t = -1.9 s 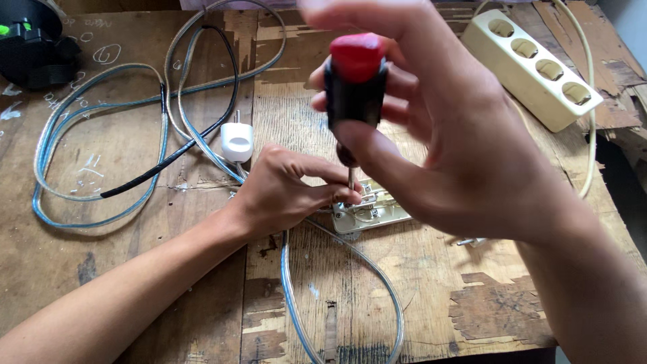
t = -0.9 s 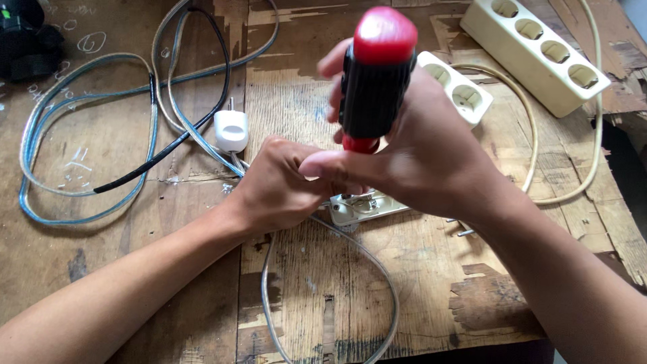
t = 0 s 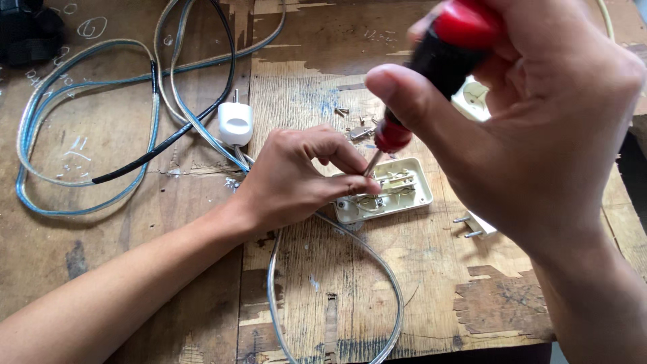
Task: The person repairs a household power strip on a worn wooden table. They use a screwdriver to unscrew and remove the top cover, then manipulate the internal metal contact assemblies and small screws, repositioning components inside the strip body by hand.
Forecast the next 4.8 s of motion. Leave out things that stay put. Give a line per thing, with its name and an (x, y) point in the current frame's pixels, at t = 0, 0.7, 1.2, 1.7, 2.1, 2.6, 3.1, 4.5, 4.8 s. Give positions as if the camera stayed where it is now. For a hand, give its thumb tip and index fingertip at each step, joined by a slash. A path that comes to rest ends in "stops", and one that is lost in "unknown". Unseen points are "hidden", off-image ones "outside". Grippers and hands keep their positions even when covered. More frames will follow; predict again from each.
red and black screwdriver: (430, 81) (377, 81) (373, 78) (390, 85) (400, 74) (379, 79) (390, 76) (375, 78) (390, 79)
left hand: (368, 183)/(363, 177) (358, 177)/(368, 178) (365, 183)/(361, 175) (363, 172)/(374, 172) (369, 176)/(379, 172) (371, 178)/(361, 174) (369, 179)/(374, 168) (361, 180)/(365, 171) (356, 176)/(362, 172)
right hand: (387, 80)/outside (371, 78)/outside (377, 60)/outside (361, 74)/(360, 16) (413, 61)/(388, 11) (355, 95)/outside (363, 141)/outside (364, 166)/(348, 124) (353, 185)/(335, 122)

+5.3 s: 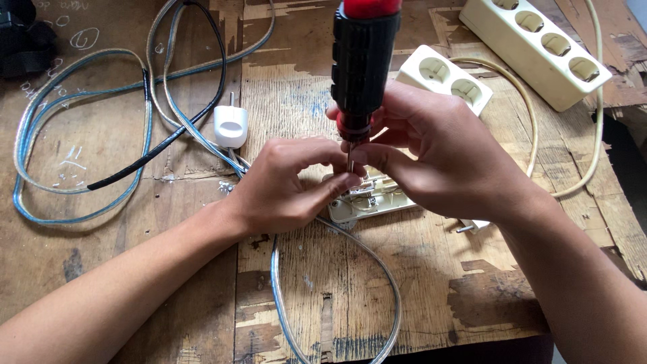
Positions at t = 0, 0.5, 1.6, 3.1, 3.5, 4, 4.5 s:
red and black screwdriver: (361, 76) (389, 63) (368, 97) (371, 92) stops
flat brass strip with holes: hidden hidden (360, 192) (355, 181) (356, 181) (355, 174) (350, 133)
left hand: (357, 183)/(360, 176) (347, 174)/(356, 169) (336, 190)/(342, 184) (330, 177)/(338, 173) (331, 178)/(337, 175) (333, 176)/(337, 168) (316, 136)/(320, 132)
right hand: (358, 153)/(339, 118) (355, 136)/(347, 103) (389, 126)/(384, 100) (380, 177)/(345, 146) (368, 190)/(342, 160) (359, 195)/(336, 156) (371, 159)/(353, 132)

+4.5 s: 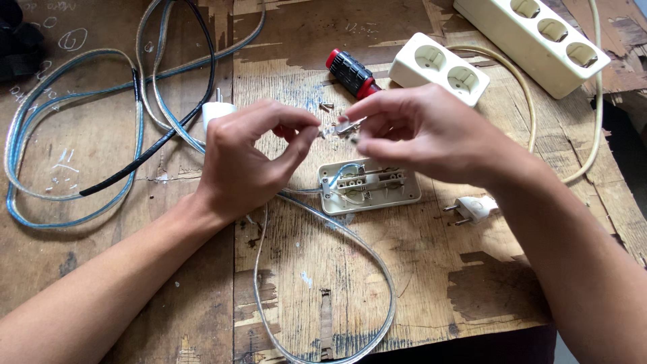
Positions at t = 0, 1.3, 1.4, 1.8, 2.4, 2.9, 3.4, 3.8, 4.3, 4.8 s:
flat brass strip with holes: (345, 126) (343, 124) (343, 125) (337, 131) (332, 122) (348, 132) (364, 143) stops
small bent metal contact clip: (323, 132) (327, 130) (330, 133) (330, 133) (329, 123) (330, 129) (321, 119) stops
left hand: (310, 131)/(314, 126) (320, 134)/(317, 123) (321, 139)/(318, 126) (321, 140)/(325, 125) (324, 139)/(324, 129) (320, 137)/(319, 121) (320, 133)/(316, 108) (320, 134)/(312, 102) (326, 145)/(324, 108) (321, 136)/(324, 120)
right hand: (366, 152)/(348, 125) (339, 143)/(337, 121) (340, 148)/(339, 134) (338, 149)/(340, 147) (335, 133)/(332, 122) (341, 131)/(335, 119) (334, 133)/(334, 126) (333, 132)/(330, 121) (335, 129)/(328, 116) (334, 129)/(331, 116)

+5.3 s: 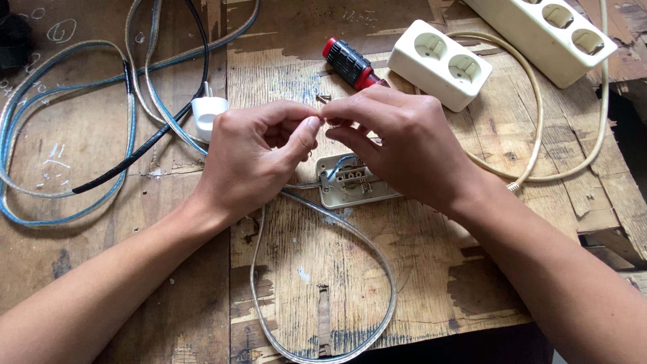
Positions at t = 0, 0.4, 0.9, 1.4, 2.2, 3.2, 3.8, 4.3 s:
small bent metal contact clip: (322, 119) (317, 110) (311, 104) (309, 90) (319, 97) (321, 104) (330, 112) (321, 118)
left hand: (314, 125)/(322, 115) (311, 117)/(322, 107) (307, 115)/(313, 86) (304, 110)/(306, 91) (314, 117)/(315, 95) (308, 116)/(320, 106) (312, 120)/(321, 106) (305, 125)/(310, 113)
right hand: (333, 132)/(328, 111) (348, 100)/(340, 97) (354, 110)/(342, 107) (333, 113)/(331, 105) (326, 112)/(329, 101) (331, 108)/(333, 98) (345, 121)/(342, 110) (379, 144)/(383, 131)

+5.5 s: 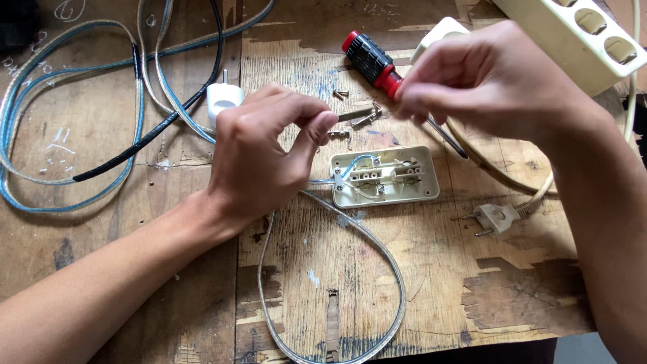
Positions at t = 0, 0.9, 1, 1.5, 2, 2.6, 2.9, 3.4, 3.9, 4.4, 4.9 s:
flat brass strip with holes: (352, 115) (353, 74) (357, 80) (365, 87) (368, 106) (331, 83) (345, 96) (365, 115) (382, 153) (390, 160) (380, 153)
left hand: (331, 117)/(329, 118) (329, 107)/(331, 112) (327, 113)/(329, 117) (333, 122)/(335, 127) (335, 127)/(332, 109) (303, 93)/(301, 77) (318, 108)/(318, 97) (336, 128)/(341, 119) (360, 169)/(363, 166) (356, 177)/(366, 162) (363, 167)/(370, 156)
right hand: (405, 101)/(400, 102) (370, 89)/(360, 72) (361, 118)/(346, 93) (409, 48)/(390, 78) (355, 120)/(343, 104) (378, 131)/(373, 128) (382, 185)/(349, 186) (417, 120)/(411, 97) (424, 165)/(409, 155) (424, 163)/(415, 154) (391, 164)/(386, 167)

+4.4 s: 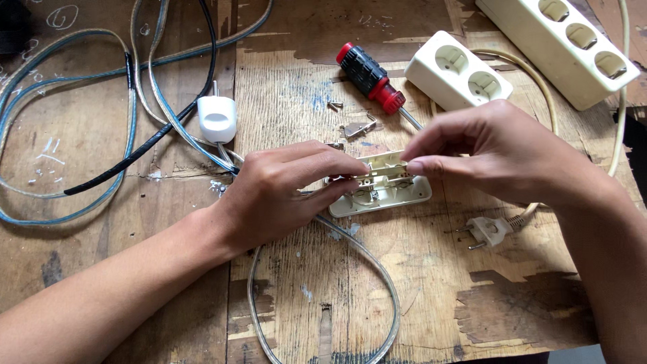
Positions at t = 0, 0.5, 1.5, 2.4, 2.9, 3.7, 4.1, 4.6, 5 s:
flat brass strip with holes: (385, 170) (375, 163) (387, 172) (386, 182) (379, 183) (386, 182) (380, 184) (374, 184) (375, 185)
left hand: (351, 188)/(361, 173) (358, 179)/(365, 168) (351, 186)/(363, 179) (353, 200)/(363, 184) (358, 203)/(358, 191) (353, 201)/(354, 189) (351, 198)/(343, 193) (319, 194)/(338, 190) (314, 197)/(332, 195)
right hand: (419, 172)/(410, 164) (385, 174)/(381, 177) (427, 179)/(417, 169) (424, 188)/(404, 174) (411, 199)/(396, 184) (447, 185)/(433, 179) (437, 194)/(419, 176) (428, 196)/(413, 176) (430, 196)/(418, 179)

